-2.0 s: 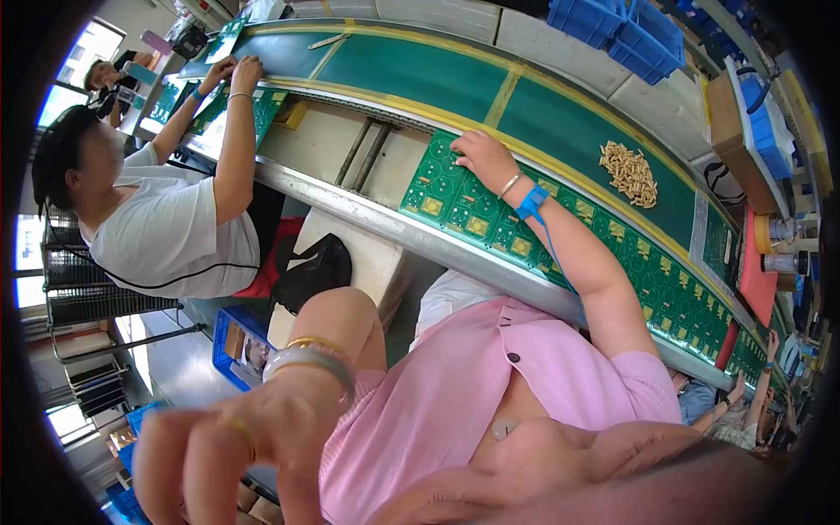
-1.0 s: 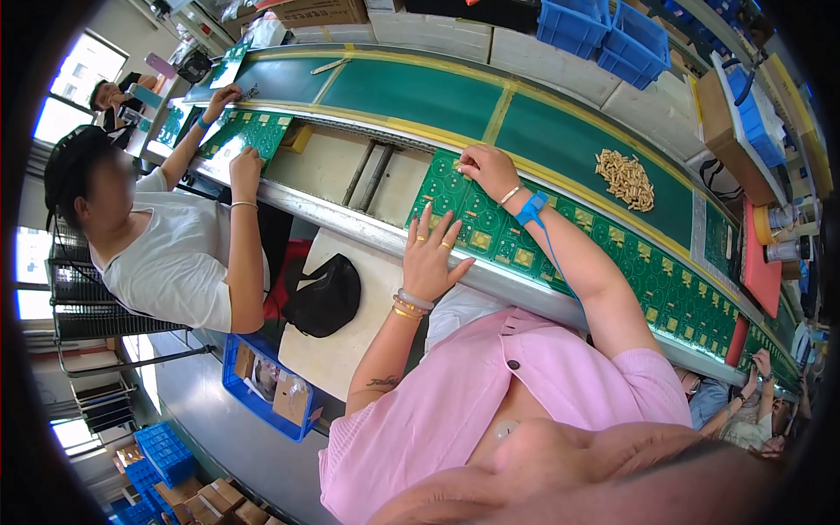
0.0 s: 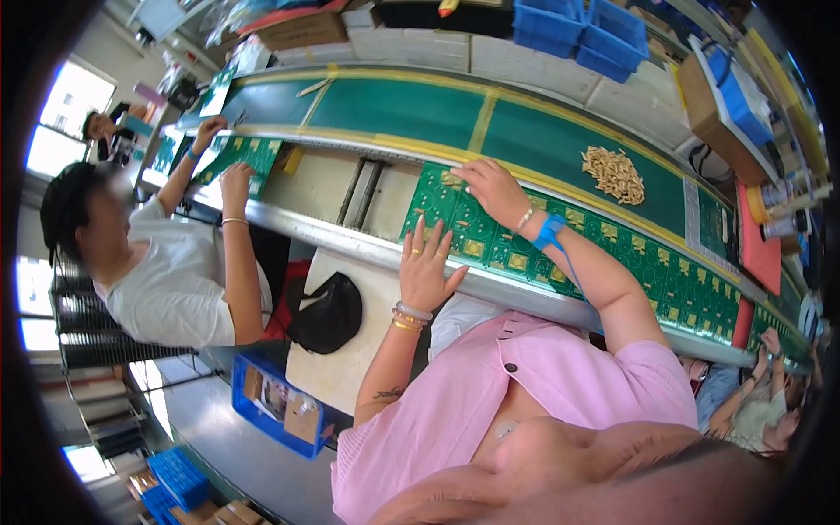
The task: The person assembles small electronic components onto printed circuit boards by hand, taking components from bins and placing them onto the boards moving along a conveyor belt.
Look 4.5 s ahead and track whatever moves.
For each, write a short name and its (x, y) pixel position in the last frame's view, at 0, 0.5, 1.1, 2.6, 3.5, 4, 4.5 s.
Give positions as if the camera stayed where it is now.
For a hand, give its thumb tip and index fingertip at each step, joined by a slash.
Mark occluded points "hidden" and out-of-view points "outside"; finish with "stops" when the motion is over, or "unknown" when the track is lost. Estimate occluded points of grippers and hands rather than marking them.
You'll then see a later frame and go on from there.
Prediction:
left hand: (467, 267)/(451, 233) (456, 285)/(452, 240) (493, 309)/(500, 259) (503, 276)/(511, 257) stops
right hand: (468, 192)/(460, 183) (536, 294)/(539, 291) (567, 279)/(565, 275) (582, 176)/(603, 149) (584, 174)/(596, 153) stops

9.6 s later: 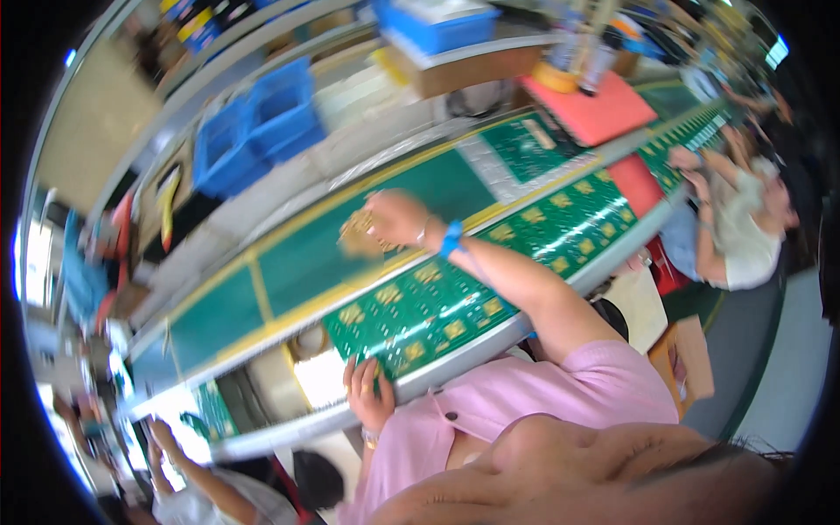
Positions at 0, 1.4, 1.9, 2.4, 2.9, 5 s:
green circuit board panel: (385, 331) (296, 376) (318, 369) (382, 334) stops
left hand: (380, 377)/(376, 364) (345, 410)/(306, 391) (391, 416)/(345, 379) (377, 296)/(369, 285) (365, 264)/(366, 265) (400, 314)/(397, 307)
right hand: (372, 234)/(371, 211) (396, 212)/(390, 203) (395, 243)/(392, 242) (409, 231)/(404, 229) (421, 276)/(421, 269) (409, 265)/(402, 263)

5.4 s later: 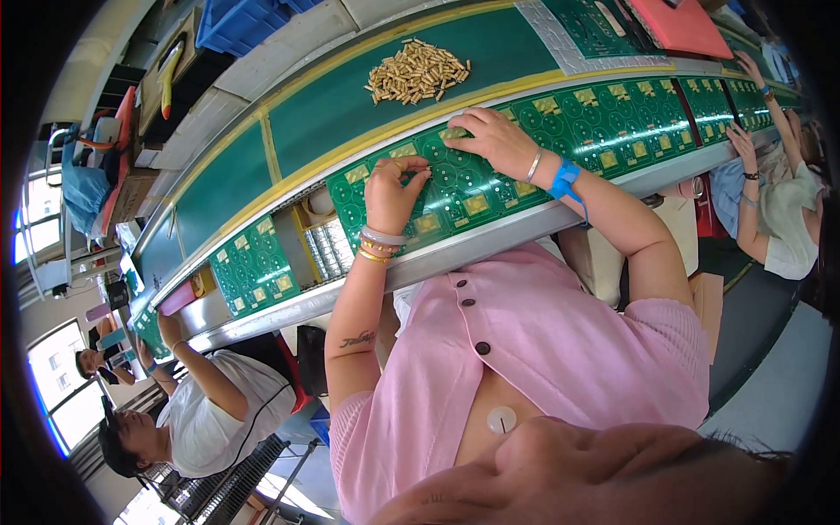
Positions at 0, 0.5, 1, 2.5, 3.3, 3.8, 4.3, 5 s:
green circuit board panel: (409, 190) (409, 190) (409, 190) (409, 195) (447, 177) stops
small brass-colored component: (428, 169) (441, 178) (445, 186) hidden hidden hidden hidden hidden
left hand: (429, 175)/(425, 164) (439, 181)/(437, 172) (445, 190)/(442, 182) (365, 147)/(365, 138) (433, 189)/(432, 179) (439, 190)/(435, 184) (437, 186)/(442, 177) (394, 110)/(396, 101)
right hand: (470, 144)/(449, 138) (443, 102)/(441, 100) (446, 115)/(442, 109) (407, 158)/(405, 154) (448, 107)/(442, 101) (443, 115)/(440, 108) (446, 129)/(442, 122) (406, 155)/(405, 149)

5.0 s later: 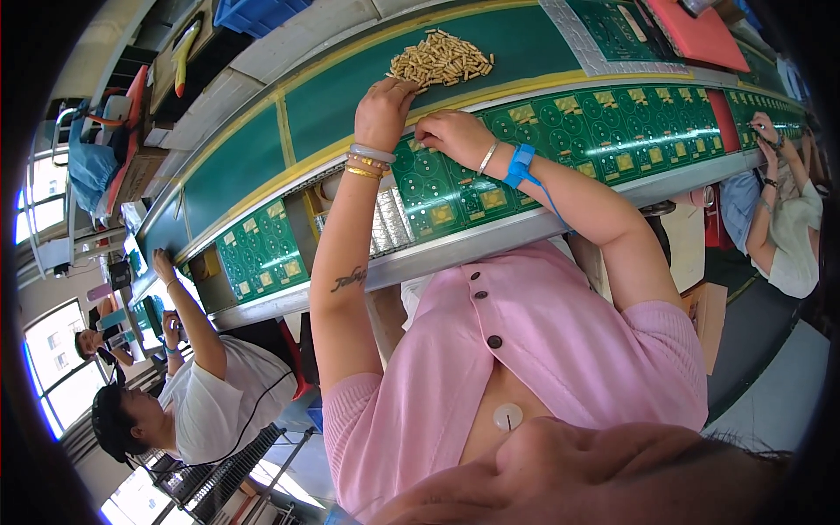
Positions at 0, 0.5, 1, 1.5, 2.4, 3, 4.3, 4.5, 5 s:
green circuit board panel: (467, 171) (467, 171) (467, 171) (467, 171) (571, 134) (602, 136) stops
green circuit board panel: (260, 252) (260, 252) (260, 252) (260, 252) (346, 208) (428, 182) stops
small brass-colored component: hidden (401, 156) (410, 192) (418, 194) hidden hidden hidden hidden hidden
left hand: (414, 98)/(417, 89) (397, 158)/(397, 150) (410, 197)/(403, 190) (413, 202)/(415, 195) (370, 222)/(338, 198) (434, 86)/(430, 80) (435, 116)/(436, 113) (428, 122)/(434, 115) (463, 180)/(460, 172)
right hand: (425, 145)/(424, 138) (421, 134)/(415, 131) (425, 103)/(426, 101) (427, 120)/(430, 115) (496, 196)/(494, 190) (479, 125)/(482, 118) (480, 82)/(472, 79) (479, 87)/(473, 82) (474, 106)/(474, 100)

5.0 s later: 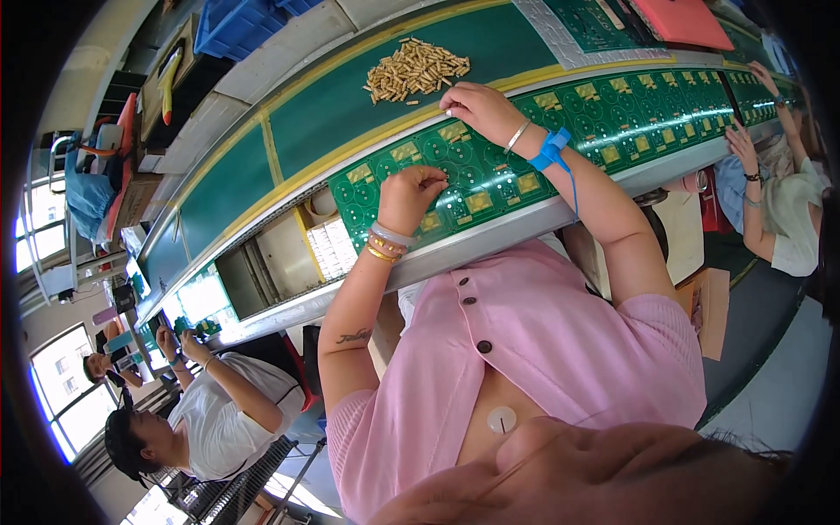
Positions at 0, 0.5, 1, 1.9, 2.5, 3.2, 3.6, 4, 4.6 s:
small brass-colored component: hidden hidden hidden (357, 209) (431, 181) (440, 188) hidden hidden hidden
left hand: (446, 186)/(442, 178) (447, 192)/(454, 184) (412, 107)/(412, 100) (350, 209)/(353, 201) (431, 190)/(429, 181) (437, 196)/(439, 189) (383, 106)/(371, 99) (371, 109)/(371, 102) (376, 193)/(375, 183)
right hand: (451, 112)/(451, 106) (453, 116)/(449, 110) (418, 150)/(417, 143) (412, 140)/(406, 137) (422, 118)/(415, 112) (426, 118)/(420, 111) (408, 153)/(406, 146) (398, 157)/(395, 152) (400, 119)/(391, 115)

